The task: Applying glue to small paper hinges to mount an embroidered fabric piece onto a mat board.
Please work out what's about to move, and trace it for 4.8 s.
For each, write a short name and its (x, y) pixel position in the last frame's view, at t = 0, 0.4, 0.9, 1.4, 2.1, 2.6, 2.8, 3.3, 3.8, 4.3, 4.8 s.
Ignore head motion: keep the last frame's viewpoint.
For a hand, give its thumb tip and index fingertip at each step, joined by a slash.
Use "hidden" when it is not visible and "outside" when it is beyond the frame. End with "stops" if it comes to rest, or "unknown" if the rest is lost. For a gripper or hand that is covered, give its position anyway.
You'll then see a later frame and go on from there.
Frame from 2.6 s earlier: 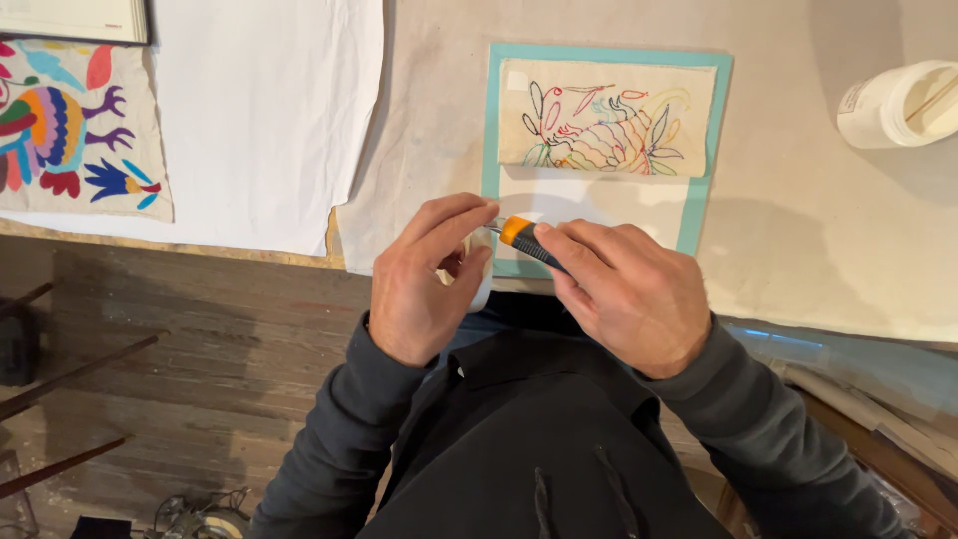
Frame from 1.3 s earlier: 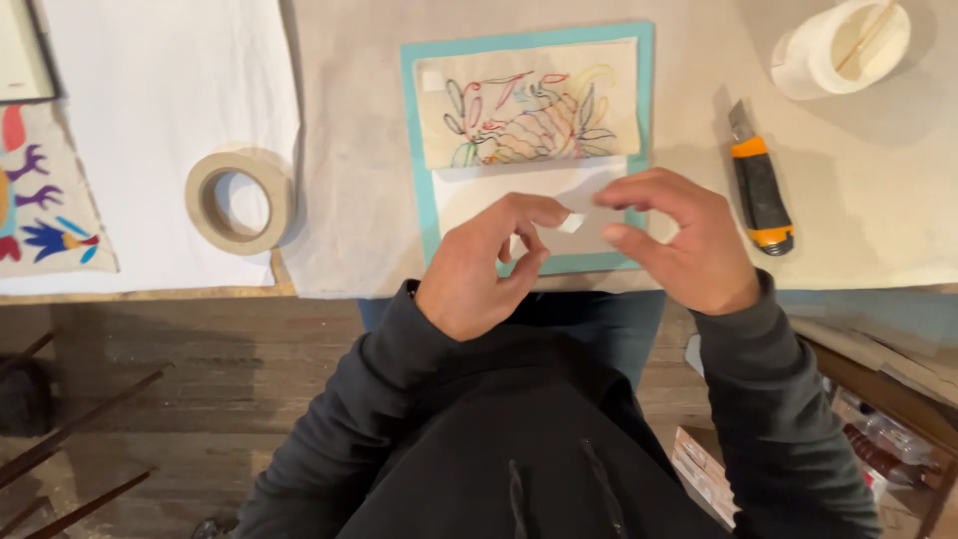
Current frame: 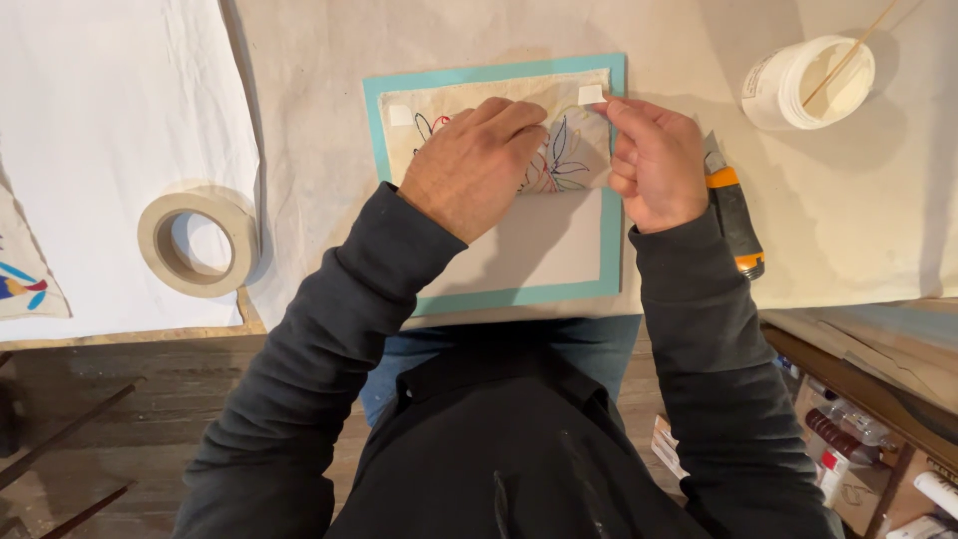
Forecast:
wooden skewer: (849, 54) (849, 54) (849, 54) (849, 54) (916, 82) (922, 116) (916, 117) (936, 134) (931, 169) (757, 127) (747, 126)
left hand: (515, 162)/(536, 133) (550, 149)/(571, 115) (555, 146)/(584, 102) (577, 135)/(590, 90) (431, 229)/(419, 176) (332, 263)/(316, 243) (334, 261)/(313, 242) (342, 260)/(323, 245) (351, 264)/(331, 244) (359, 266)/(337, 246) (361, 263)/(339, 245)
right hand: (617, 107)/(596, 113) (614, 106)/(599, 112) (652, 129)/(655, 120) (905, 73)/(926, 55) outside/(939, 96) outside/(953, 146) (957, 167)/(952, 149) outside/(942, 150) (923, 154)/(910, 153) (753, 125)/(752, 117) (736, 118)/(733, 111)

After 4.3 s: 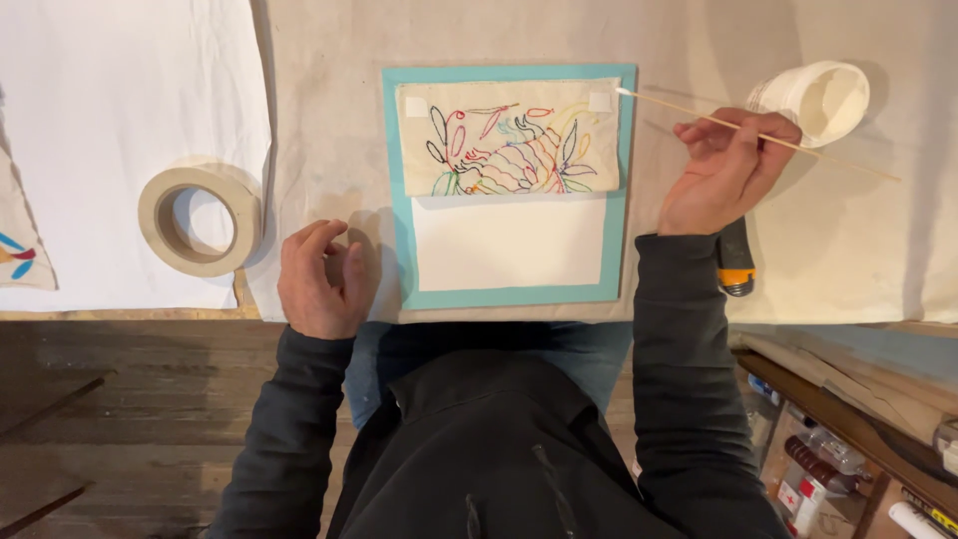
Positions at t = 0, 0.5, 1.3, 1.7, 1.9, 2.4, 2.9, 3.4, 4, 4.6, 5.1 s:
wooden skewer: (756, 133) (747, 131) (745, 128) (750, 133) (749, 131) (745, 130) (732, 146) (803, 139) (717, 152) (572, 98) (567, 94)
right hand: (752, 131)/(751, 123) (736, 124)/(733, 117) (733, 121)/(731, 114) (744, 127)/(742, 120) (743, 125)/(740, 119) (732, 120)/(730, 113) (758, 151)/(757, 145) (831, 172)/(809, 171) (718, 142)/(705, 148) (541, 99)/(542, 91) (537, 92)/(535, 90)

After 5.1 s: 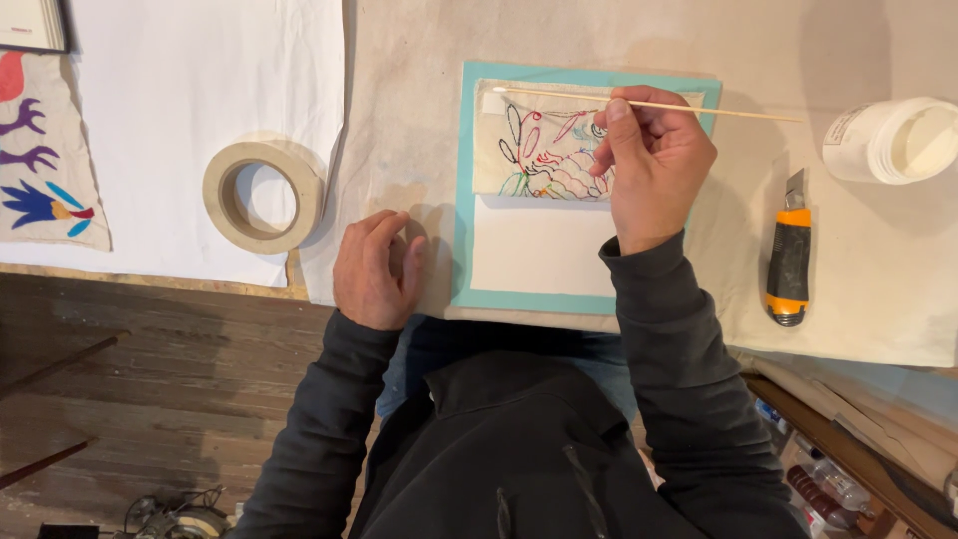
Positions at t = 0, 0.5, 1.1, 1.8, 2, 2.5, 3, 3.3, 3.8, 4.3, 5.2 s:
wooden skewer: (650, 105) outside outside outside outside outside outside outside outside (736, 143) (655, 104)
right hand: (620, 100)/(616, 98) (925, 196)/(911, 200) outside outside outside outside outside outside outside (699, 131)/(708, 139) (616, 99)/(620, 104)

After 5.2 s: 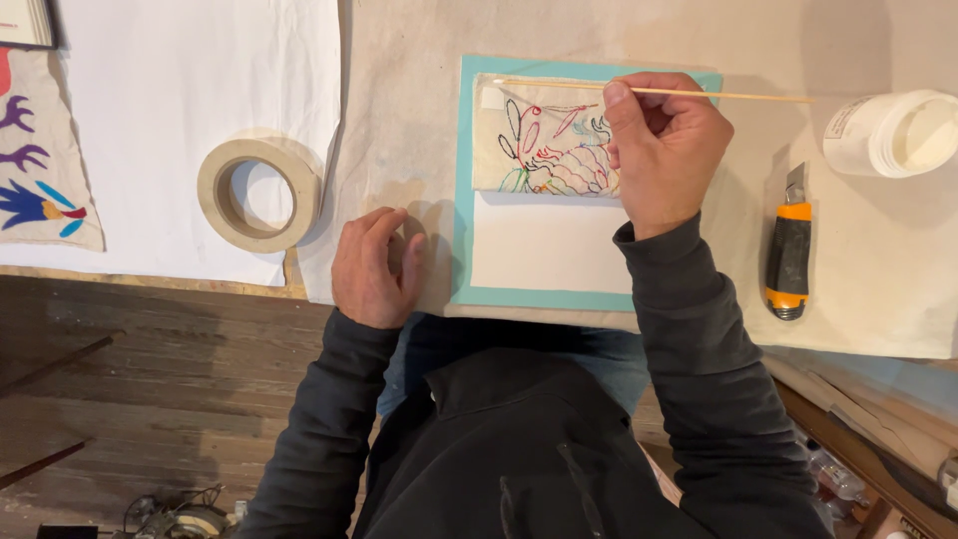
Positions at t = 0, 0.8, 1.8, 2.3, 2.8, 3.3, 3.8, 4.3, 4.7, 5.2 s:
wooden skewer: (653, 90) (657, 89) (660, 94) (651, 96) (653, 97) (696, 89) (875, 170) outside outside outside
right hand: (613, 85)/(617, 90) (617, 85)/(623, 85) (619, 91)/(620, 86) (612, 93)/(616, 89) (613, 96)/(617, 89) (665, 88)/(665, 79) outside outside outside outside

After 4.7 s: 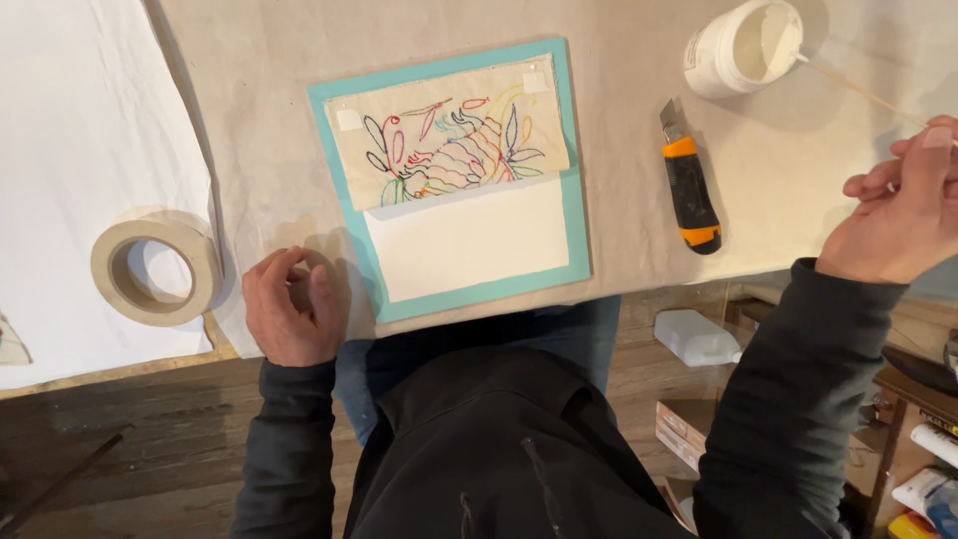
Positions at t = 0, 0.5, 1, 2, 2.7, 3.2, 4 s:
wooden skewer: (906, 115) (897, 115) (853, 151) (708, 103) (646, 30) (635, 31) (636, 34)
left hand: (322, 267)/(300, 253) (323, 269)/(301, 253) (321, 268)/(297, 251) (548, 234)/(549, 223) (483, 127)/(493, 95) (481, 140)/(488, 99) (482, 142)/(488, 97)
right hand: (932, 156)/(904, 158) (893, 178)/(878, 154) (846, 159)/(843, 129) (578, 191)/(605, 164) (640, 38)/(631, 32) stops

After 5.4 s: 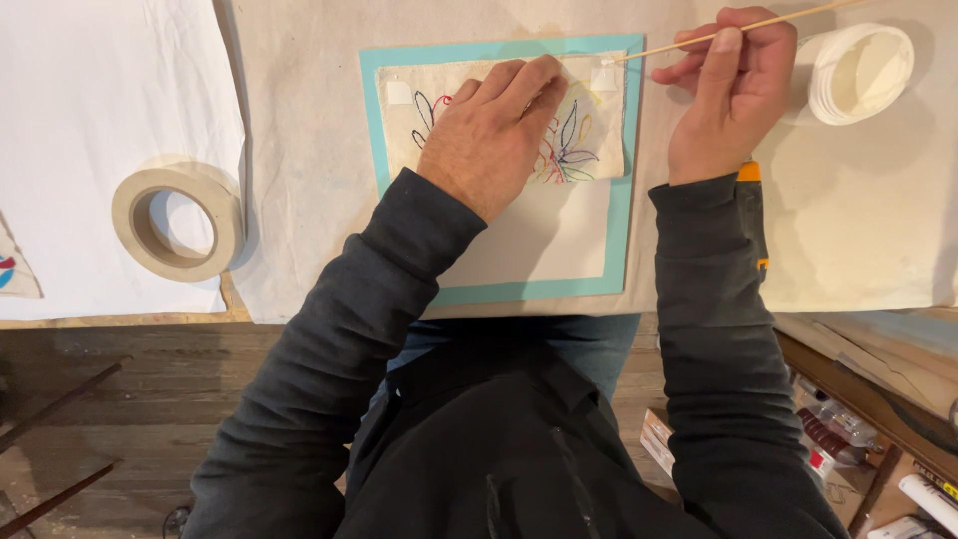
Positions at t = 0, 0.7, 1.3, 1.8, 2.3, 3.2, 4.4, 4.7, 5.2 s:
wooden skewer: (730, 31) (729, 33) (789, 46) hidden hidden (946, 99) (901, 93) (901, 93) hidden
left hand: (538, 126)/(554, 76) (539, 125)/(554, 77) (540, 126)/(557, 78) (542, 125)/(564, 83) (398, 180)/(394, 140) (323, 215)/(294, 219) (366, 191)/(359, 177) (405, 155)/(390, 135) (405, 127)/(386, 94)
right hand: (732, 35)/(722, 29) (721, 38)/(712, 37) (769, 52)/(760, 43) outside outside outside (640, 169)/(642, 166) (425, 116)/(428, 109) (409, 96)/(423, 98)

